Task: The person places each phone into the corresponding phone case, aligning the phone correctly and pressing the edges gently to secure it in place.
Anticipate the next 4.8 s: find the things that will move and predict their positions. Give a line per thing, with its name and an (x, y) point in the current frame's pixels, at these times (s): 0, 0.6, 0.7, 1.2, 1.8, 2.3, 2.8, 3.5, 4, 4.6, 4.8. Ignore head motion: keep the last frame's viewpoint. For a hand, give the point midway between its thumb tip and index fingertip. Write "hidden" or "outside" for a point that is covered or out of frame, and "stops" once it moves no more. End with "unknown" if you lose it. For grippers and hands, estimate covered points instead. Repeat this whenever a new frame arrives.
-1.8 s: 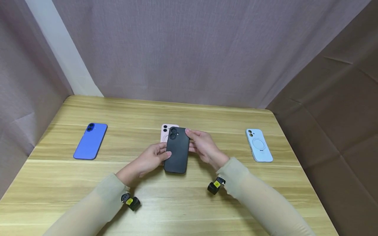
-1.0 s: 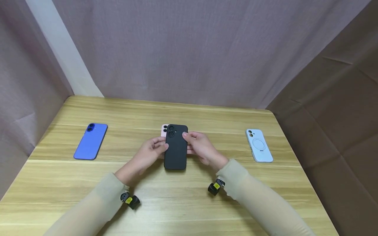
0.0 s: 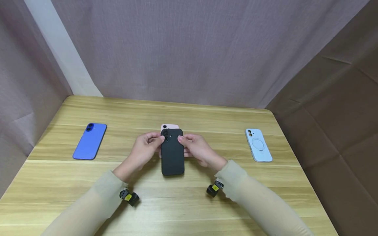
phone in black case: (172, 151) (172, 153) (171, 155) (172, 155) (172, 153) (172, 152) (176, 144) (180, 137) stops
left hand: (170, 137) (169, 135) (169, 134) (169, 135) (175, 142) (173, 143) (177, 150) (177, 152) (177, 153) (178, 155) (178, 151)
right hand: (184, 139) (183, 140) (182, 141) (182, 141) (183, 140) (184, 139) (189, 132) (194, 127) stops

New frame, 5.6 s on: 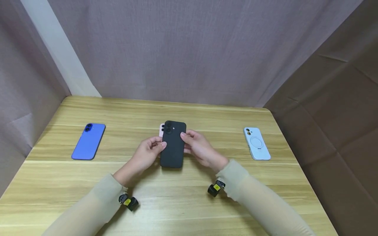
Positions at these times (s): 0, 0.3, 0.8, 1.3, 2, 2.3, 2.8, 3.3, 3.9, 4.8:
phone in black case: (173, 144) (170, 139) (169, 140) (169, 140) (173, 150) (174, 150) (176, 147) (181, 144) (181, 140) (194, 138)
left hand: (173, 143) (169, 139) (168, 139) (169, 141) (174, 148) (175, 148) (176, 150) (180, 158) (180, 144) (196, 146)
right hand: (186, 135) (181, 144) (181, 143) (183, 140) (191, 132) (192, 133) (191, 134) (196, 132) (197, 133) (207, 132)

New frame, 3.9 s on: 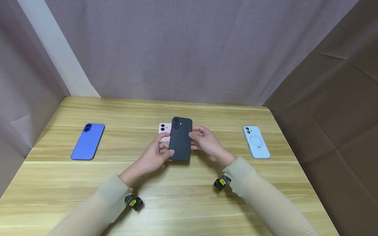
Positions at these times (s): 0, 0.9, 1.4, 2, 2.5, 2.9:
phone in black case: (181, 139) (193, 137) (194, 140) stops
left hand: (179, 143) (195, 145) (196, 148) (197, 153) stops
right hand: (196, 132) (207, 132) (205, 137) stops

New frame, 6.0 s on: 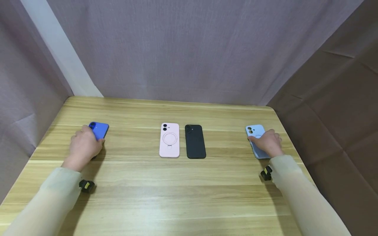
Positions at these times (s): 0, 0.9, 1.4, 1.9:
royal blue phone: (93, 139) (98, 140) (100, 140) (103, 141)
light blue phone case with ring: (259, 142) (259, 139) (259, 139) (239, 134)
right hand: (265, 136) (266, 133) (268, 130) (250, 127)

